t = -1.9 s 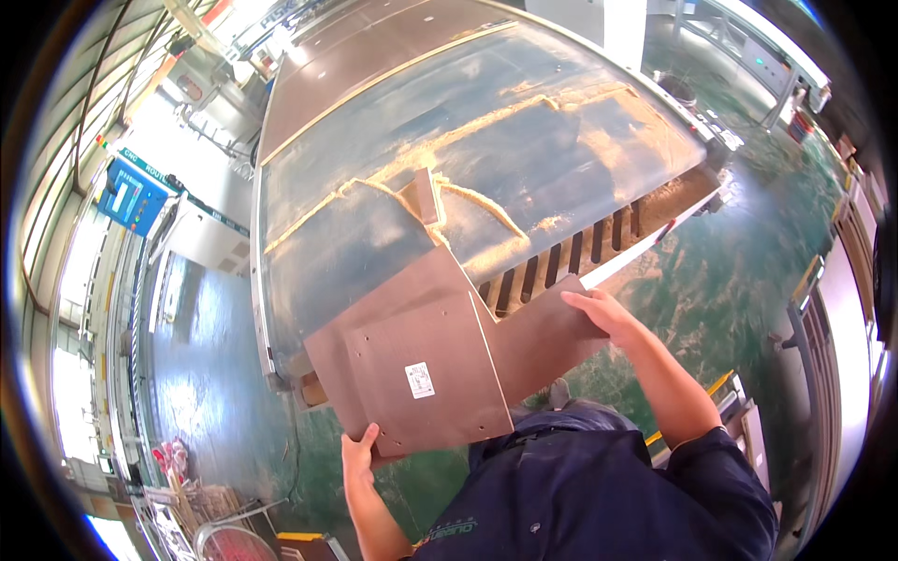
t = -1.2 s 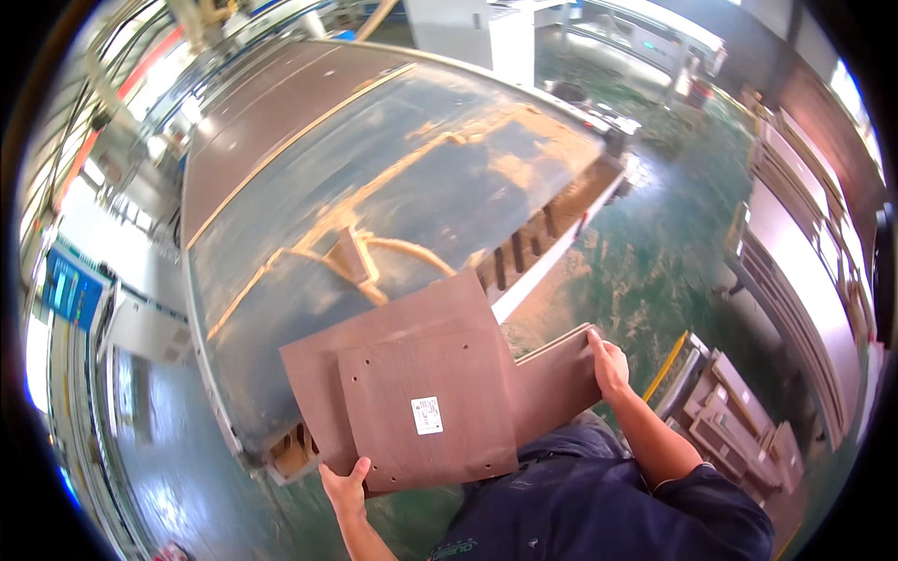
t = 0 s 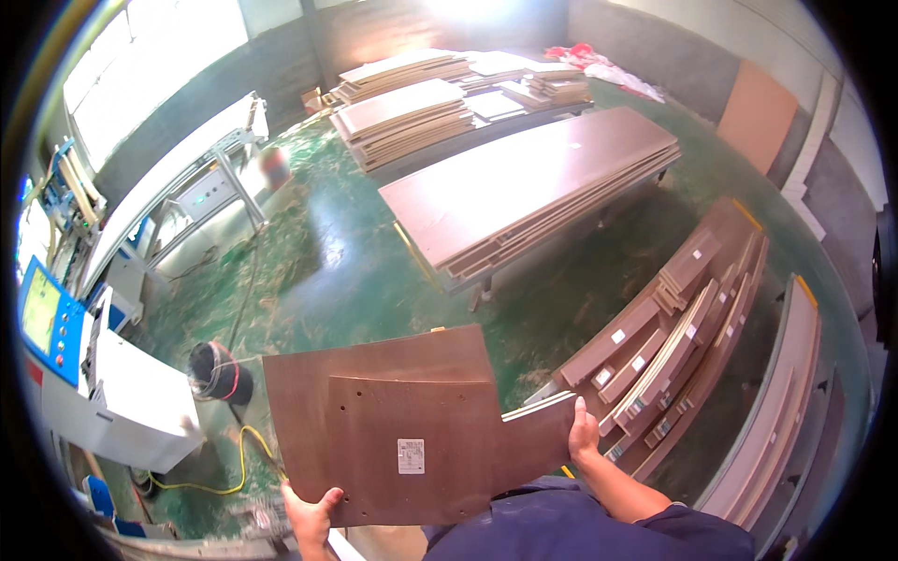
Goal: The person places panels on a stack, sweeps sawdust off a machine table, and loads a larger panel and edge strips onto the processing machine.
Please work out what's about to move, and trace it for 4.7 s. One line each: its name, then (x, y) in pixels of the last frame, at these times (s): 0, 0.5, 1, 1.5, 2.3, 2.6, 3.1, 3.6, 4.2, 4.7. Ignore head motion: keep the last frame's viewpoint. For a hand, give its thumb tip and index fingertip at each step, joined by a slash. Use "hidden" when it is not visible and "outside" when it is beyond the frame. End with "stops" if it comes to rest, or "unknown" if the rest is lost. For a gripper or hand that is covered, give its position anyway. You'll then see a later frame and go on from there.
bunch of brown cut panels (notched panels with a square labelled one on top): (413, 436) (326, 307) (285, 235) (289, 183) (367, 121) (413, 107) (468, 101) (495, 99) (495, 102) (489, 105)
left hand: (340, 493)/(299, 475) (268, 354)/(249, 351) (240, 282)/(227, 290) (248, 207)/(240, 213) (336, 114)/(331, 118) (389, 99)/(383, 101) (449, 89)/(439, 90) (474, 92)/(463, 95) (475, 100)/(465, 104) (471, 103)/(462, 107)
right hand: (581, 399)/(567, 418) (478, 302)/(473, 329) (392, 217)/(395, 241) (376, 183)/(378, 206) (431, 152)/(429, 171) (461, 144)/(460, 166) (511, 147)/(507, 166) (545, 131)/(540, 146) (540, 124)/(536, 136) (527, 126)/(522, 136)

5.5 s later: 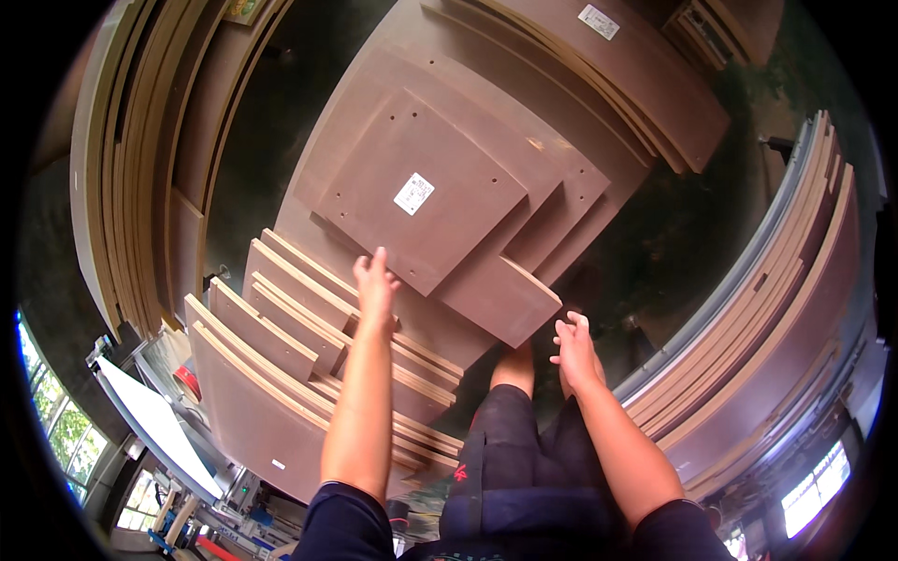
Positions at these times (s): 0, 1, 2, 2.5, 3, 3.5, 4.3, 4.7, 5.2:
left hand: (383, 246)/(363, 254) (534, 419)/(529, 380) (496, 498)/(503, 488) (484, 489)/(492, 479) (443, 505)/(442, 498) (456, 551)/(458, 546) (524, 508)/(521, 508) (601, 544)/(600, 541) (593, 526)/(591, 524)
right hand: (559, 325)/(567, 317) (612, 532)/(588, 474) (432, 423)/(441, 400) (375, 510)/(371, 499) (381, 534)/(380, 529) (363, 510)/(360, 504) outside outside outside

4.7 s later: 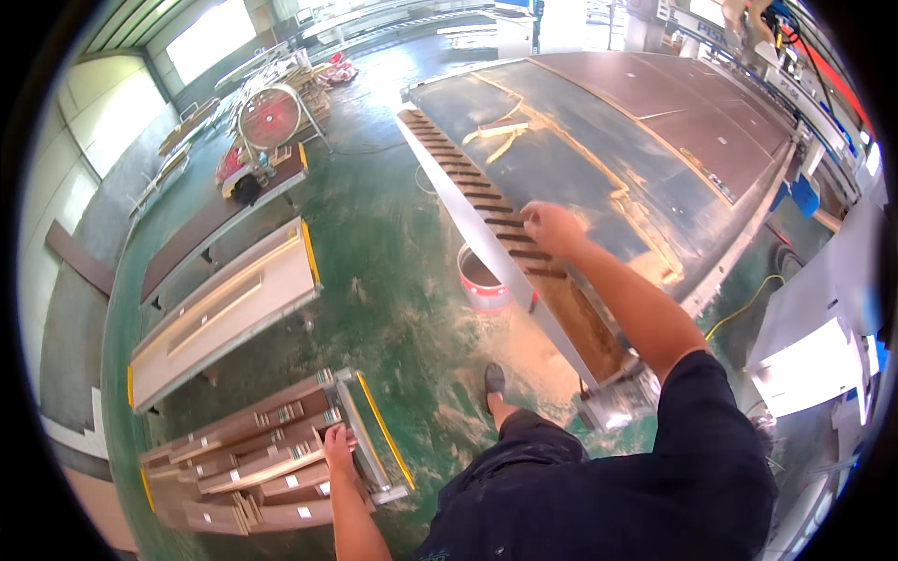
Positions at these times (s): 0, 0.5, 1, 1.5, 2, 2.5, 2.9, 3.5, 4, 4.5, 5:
small brown wooden offcut: (498, 128) (501, 140) (518, 105) (523, 104) (505, 167) (646, 191) (664, 208) (557, 170) (541, 146) (604, 229) (597, 309)
left hand: (345, 430)/(349, 429) (377, 446)/(382, 452) (366, 319)/(368, 325) (342, 307)/(343, 316) (377, 275)/(378, 281) (371, 304)/(372, 308) (365, 311)/(367, 313) (376, 287)/(377, 292) (366, 279)/(367, 285) (387, 278)/(386, 283) (397, 294)/(397, 296)
right hand: (532, 224)/(528, 215) (523, 141)/(516, 134) (535, 119)/(536, 112) (545, 115)/(542, 114) (535, 179)/(528, 177) (659, 217)/(662, 220) (673, 236)/(679, 234) (574, 194)/(578, 194) (558, 168)/(558, 169) (615, 263)/(618, 256) (607, 348)/(614, 339)

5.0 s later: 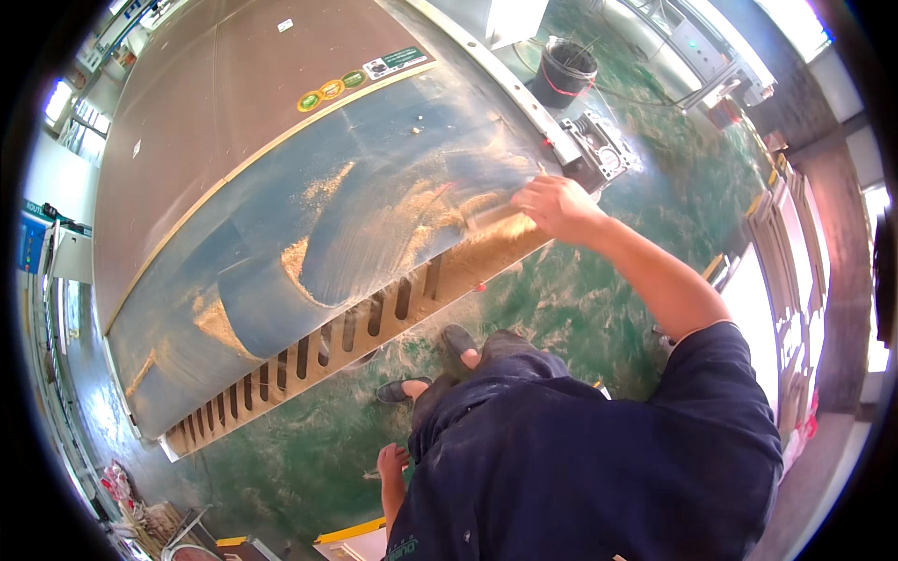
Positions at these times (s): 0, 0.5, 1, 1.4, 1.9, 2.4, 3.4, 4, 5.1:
small brown wooden offcut: (495, 213) (522, 198) (528, 179) (526, 163) (447, 179) (384, 191) (424, 182) (371, 208) (218, 324)
left hand: (393, 444)/(393, 442) (392, 432)/(392, 429) (399, 434)/(398, 431) (394, 429)/(396, 428) (390, 423)/(392, 422) (384, 422)/(386, 421) (374, 404)/(380, 406) (370, 415)/(379, 416) (327, 471)/(334, 469)
right hand: (531, 207)/(521, 197) (559, 198)/(546, 193) (542, 180)/(536, 172) (538, 165)/(530, 157) (459, 190)/(443, 184) (406, 192)/(397, 189) (453, 176)/(443, 175) (400, 206)/(393, 207) (230, 318)/(231, 314)

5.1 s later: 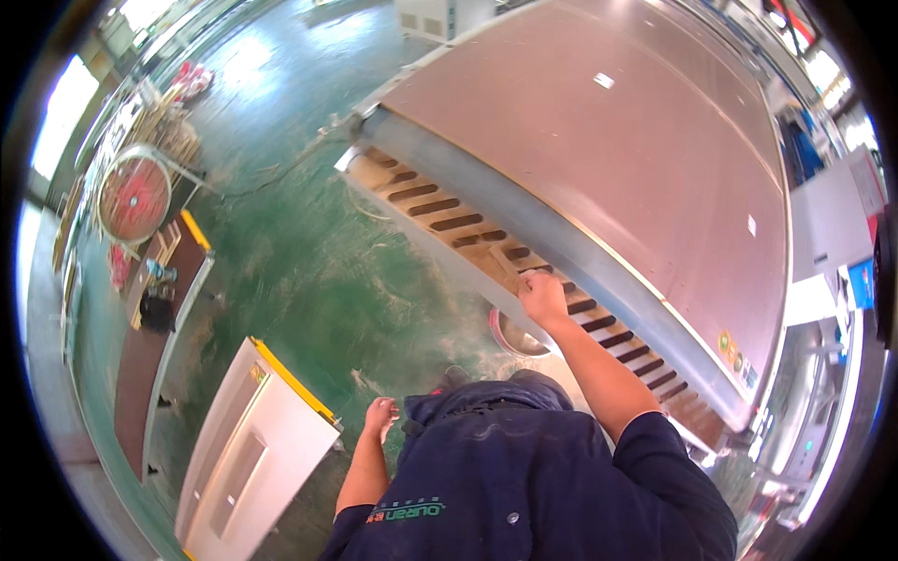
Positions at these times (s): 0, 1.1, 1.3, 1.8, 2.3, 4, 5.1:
small brown wooden offcut: (507, 266) (444, 224) (420, 198) (363, 196) hidden hidden hidden
left hand: (392, 400)/(394, 402) (339, 402)/(344, 406) (303, 354)/(308, 357) (279, 356)/(284, 360) (253, 367)/(259, 369) (265, 330)/(264, 331) (346, 221)/(359, 212)
right hand: (524, 286)/(523, 279) (464, 241)/(461, 231) (438, 211)/(435, 202) (368, 198)/(369, 198) (115, 136)/(116, 127) (393, 408)/(394, 408) (501, 375)/(516, 371)

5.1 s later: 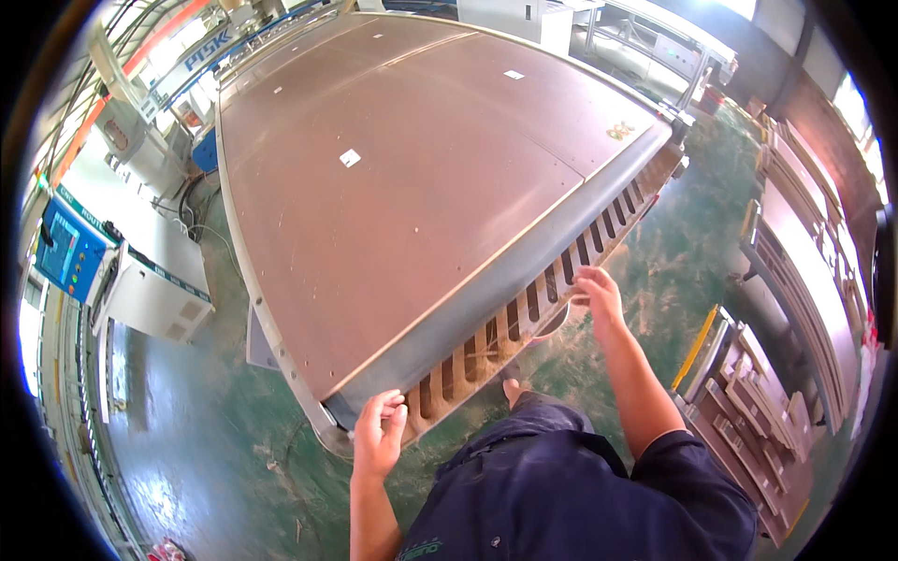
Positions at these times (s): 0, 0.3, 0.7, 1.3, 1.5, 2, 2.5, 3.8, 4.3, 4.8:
left hand: (403, 411)/(396, 395) (399, 362)/(371, 325) (408, 354)/(393, 304) (425, 343)/(445, 307) (426, 344)/(450, 333) (428, 359)/(433, 357) (429, 363)/(434, 357) (432, 368)/(431, 364) (339, 325)/(327, 312) (297, 372)/(309, 379)
right hand: (582, 282)/(578, 271) (579, 220)/(577, 213) (571, 214)/(571, 209) (576, 214)/(580, 208) (577, 215)/(582, 210) (577, 219)/(589, 213) (574, 221)/(581, 219) (572, 218)/(562, 220) (560, 215)/(556, 216) (555, 201)/(553, 202)

